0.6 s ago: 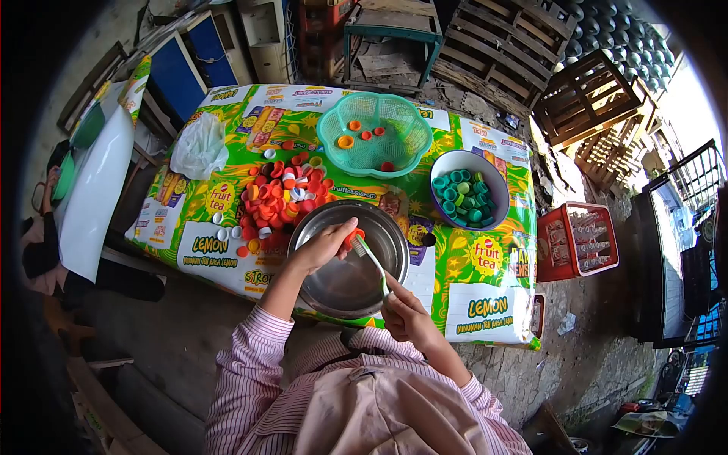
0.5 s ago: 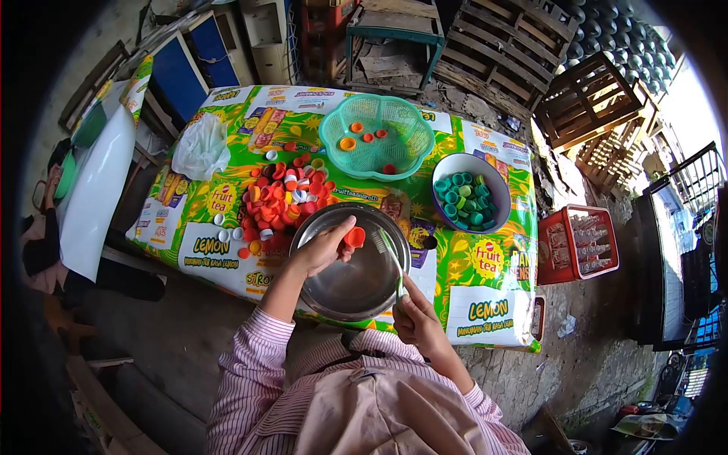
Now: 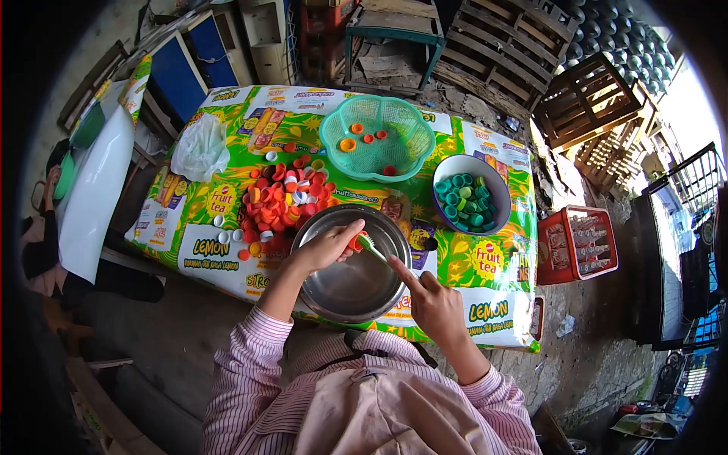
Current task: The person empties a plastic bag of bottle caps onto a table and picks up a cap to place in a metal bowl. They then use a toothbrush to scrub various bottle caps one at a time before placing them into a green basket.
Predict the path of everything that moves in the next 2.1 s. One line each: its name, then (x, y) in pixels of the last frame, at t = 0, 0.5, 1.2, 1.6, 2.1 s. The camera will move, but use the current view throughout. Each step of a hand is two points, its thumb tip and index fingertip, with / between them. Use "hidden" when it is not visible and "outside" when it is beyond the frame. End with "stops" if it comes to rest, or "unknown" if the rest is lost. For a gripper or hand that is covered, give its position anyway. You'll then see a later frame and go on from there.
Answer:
green and white toothbrush: (383, 259) (392, 277) (384, 283) (375, 290) (359, 281)
red-orange bottle cap: (356, 243) (366, 243) (347, 223) (347, 115) (347, 115)
left hand: (360, 220)/(356, 250) (370, 238)/(365, 240) (350, 230)/(347, 217) (341, 139)/(330, 118) (309, 194)/(308, 186)
right hand: (418, 291)/(394, 257) (400, 309)/(397, 281) (395, 314)/(402, 290) (379, 322)/(388, 300) (361, 314)/(370, 293)

